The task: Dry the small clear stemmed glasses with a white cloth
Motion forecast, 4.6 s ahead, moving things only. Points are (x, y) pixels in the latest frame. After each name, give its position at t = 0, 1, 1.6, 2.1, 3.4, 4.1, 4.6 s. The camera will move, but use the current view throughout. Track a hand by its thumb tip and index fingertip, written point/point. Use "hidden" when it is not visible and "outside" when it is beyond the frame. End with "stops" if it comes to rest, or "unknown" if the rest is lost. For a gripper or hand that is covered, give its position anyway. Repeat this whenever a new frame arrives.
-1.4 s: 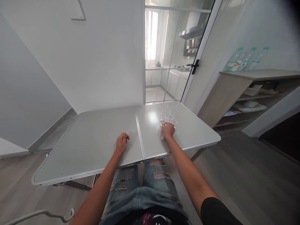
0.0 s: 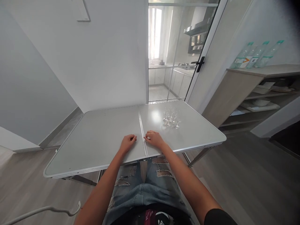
small white cloth: (147, 138) (149, 138) (180, 143) (180, 136) (116, 137) (138, 139) (175, 132)
small clear stemmed glass: hidden hidden (166, 121) (167, 118) (97, 133) (97, 130) (97, 130)
small clear stemmed glass: hidden hidden (175, 123) (175, 121) (108, 125) stops
left hand: (136, 137)/(136, 142) (137, 138)/(137, 143) (149, 134)/(148, 134) (170, 125)/(167, 121) (100, 135)/(101, 135) (104, 130)/(101, 130) (161, 123)/(160, 121)
right hand: (144, 138)/(147, 140) (145, 137)/(148, 140) (177, 127)/(181, 125) (176, 123)/(176, 122) (108, 129)/(108, 129) (132, 125)/(134, 126) (170, 120)/(176, 119)

